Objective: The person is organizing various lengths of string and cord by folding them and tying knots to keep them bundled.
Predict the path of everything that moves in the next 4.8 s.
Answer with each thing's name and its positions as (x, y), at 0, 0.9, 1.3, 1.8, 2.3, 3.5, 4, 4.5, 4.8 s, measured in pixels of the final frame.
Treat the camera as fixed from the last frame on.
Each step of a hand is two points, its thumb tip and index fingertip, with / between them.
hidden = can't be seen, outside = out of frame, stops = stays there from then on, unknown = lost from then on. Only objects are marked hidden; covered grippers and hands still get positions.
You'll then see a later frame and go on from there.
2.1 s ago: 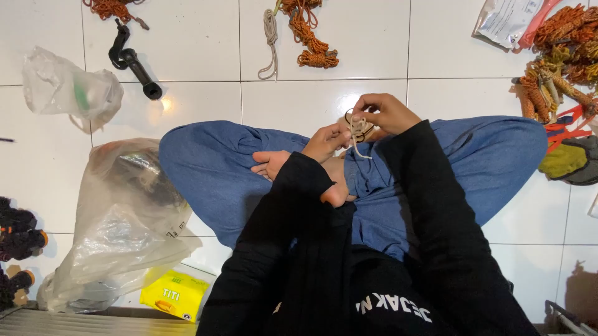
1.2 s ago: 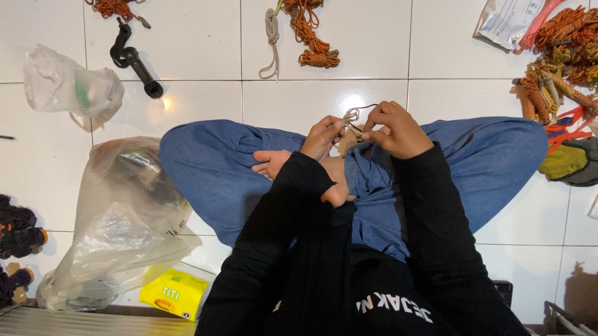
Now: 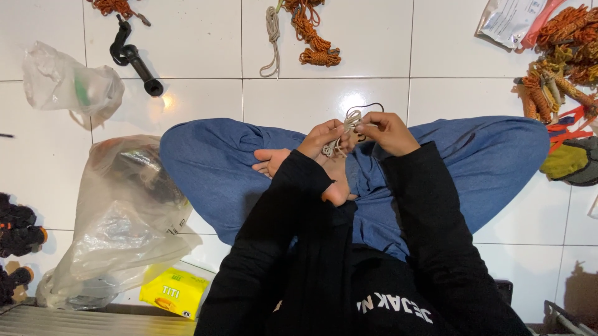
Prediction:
beige cord bundle: (343, 132) (355, 132) (351, 127) (349, 127) (347, 130) (349, 127) (351, 126) (347, 123) (347, 121)
left hand: (344, 127)/(343, 132) (354, 139)/(353, 139) (349, 125)/(349, 123) (345, 123)/(346, 127) (344, 119)/(350, 132) (347, 122)/(345, 122) (347, 121)/(347, 122) (343, 127)/(343, 118) (344, 124)/(344, 116)
right hand: (355, 127)/(358, 128) (360, 130)/(359, 131) (356, 123)/(358, 129) (349, 127)/(353, 124) (346, 124)/(343, 123) (354, 121)/(355, 123) (354, 118)/(360, 124) (348, 128)/(353, 112) (360, 119)/(359, 118)

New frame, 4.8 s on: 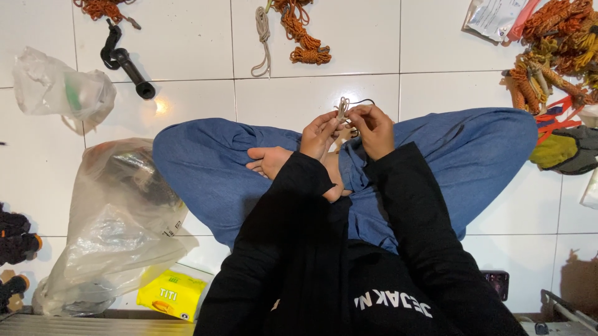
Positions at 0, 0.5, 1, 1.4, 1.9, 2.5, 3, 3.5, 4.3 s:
beige cord bundle: (340, 118) (337, 113) (348, 128) (355, 134) (351, 130) (344, 123) (344, 121) (341, 117) (352, 130)
left hand: (337, 120)/(337, 113) (332, 118)/(333, 112) (348, 128)/(347, 123) (355, 134)/(352, 131) (350, 130)/(347, 128) (344, 121)/(339, 116) (343, 123)/(340, 119) (337, 120)/(336, 117) (350, 133)/(344, 124)
right hand: (352, 115)/(352, 114) (351, 114)/(354, 116) (348, 121)/(349, 122) (354, 123)/(356, 119) (349, 120)/(351, 112) (350, 129)/(351, 126) (352, 116)/(354, 112) (351, 121)/(353, 118) (345, 121)/(347, 118)

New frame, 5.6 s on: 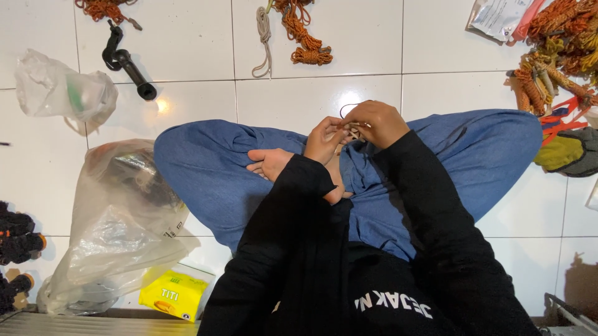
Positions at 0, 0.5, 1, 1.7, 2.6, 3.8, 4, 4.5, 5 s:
beige cord bundle: (348, 132) (355, 133) (340, 119) (342, 119) (344, 120) (353, 133) (345, 134) (345, 123) (345, 134)
left hand: (345, 130)/(346, 123) (351, 133)/(351, 126) (334, 119)/(334, 113) (338, 121)/(338, 119) (340, 123)/(338, 120) (354, 137)/(353, 136) (347, 135)/(347, 131) (342, 122)/(343, 118) (346, 126)/(344, 133)
right hand: (348, 124)/(345, 124) (352, 119)/(352, 113) (347, 122)/(346, 118) (366, 113)/(363, 109) (360, 118)/(360, 114) (354, 126)/(360, 123) (354, 126)/(351, 121) (350, 128)/(352, 126) (351, 127)/(354, 121)

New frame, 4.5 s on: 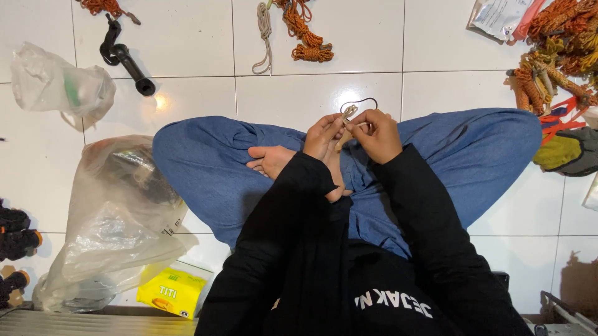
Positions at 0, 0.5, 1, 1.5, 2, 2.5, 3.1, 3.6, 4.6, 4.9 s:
beige cord bundle: (344, 121) (344, 133) (351, 138) (344, 129) (338, 125) (332, 124) (340, 121) (337, 127) (340, 123) (342, 123)
left hand: (341, 120)/(342, 116) (345, 124)/(343, 131) (355, 135)/(351, 137) (344, 128)/(343, 127) (334, 117)/(336, 123) (330, 118)/(332, 125) (339, 123)/(339, 119) (339, 127)/(340, 121) (330, 124)/(334, 119) (333, 123)/(339, 119)
right hand: (349, 127)/(351, 125) (350, 126)/(353, 119) (348, 129)/(347, 122) (348, 117)/(351, 101) (334, 131)/(344, 119) (331, 131)/(337, 122) (345, 125)/(343, 124) (347, 123)/(341, 121) (346, 122)/(338, 120) (353, 119)/(349, 115)

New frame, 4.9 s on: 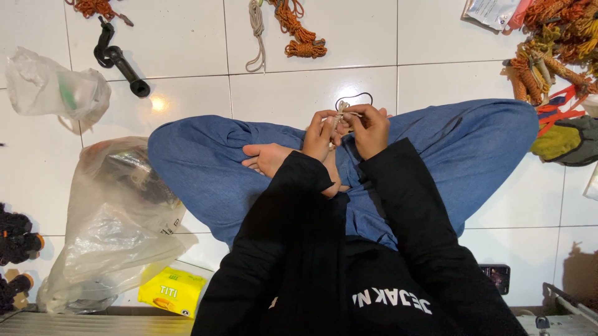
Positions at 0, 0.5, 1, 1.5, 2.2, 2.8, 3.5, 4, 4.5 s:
beige cord bundle: (337, 118) (334, 121) (339, 135) (333, 128) (338, 142) (337, 145) (342, 131) (339, 129) (341, 119)
left hand: (329, 118)/(335, 114) (334, 113)/(336, 122) (342, 119)/(340, 116) (334, 119)/(332, 122) (348, 128)/(343, 125) (349, 134)/(348, 126) (343, 122)/(338, 116) (341, 123)/(334, 112) (340, 119)/(340, 115)
right hand: (348, 112)/(344, 108) (343, 113)/(340, 112) (344, 117)/(345, 114) (343, 113)/(347, 99) (344, 116)/(344, 119) (347, 120)/(346, 127) (338, 111)/(351, 108) (340, 115)/(340, 109) (345, 113)/(344, 115)

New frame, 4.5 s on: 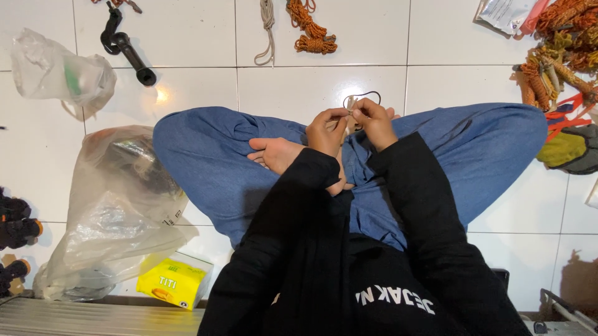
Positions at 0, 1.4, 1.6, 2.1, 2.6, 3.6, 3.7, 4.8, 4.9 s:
beige cord bundle: (349, 118) (349, 124) (352, 122) (349, 119) (345, 115) (344, 117) (344, 115) (340, 110) (340, 109)
left hand: (347, 117)/(348, 114) (339, 112)/(342, 119) (337, 113)/(342, 122) (337, 114)/(338, 121) (333, 105)/(337, 113) (342, 112)/(333, 104) (343, 112)/(324, 102) (333, 106)/(328, 104) (332, 106)/(326, 104)
right hand: (353, 111)/(351, 113) (350, 108)/(352, 105) (353, 106)/(355, 103) (352, 104)/(351, 107) (349, 101)/(357, 112) (346, 111)/(359, 110) (347, 111)/(358, 103) (338, 117)/(343, 103) (333, 120)/(337, 108)

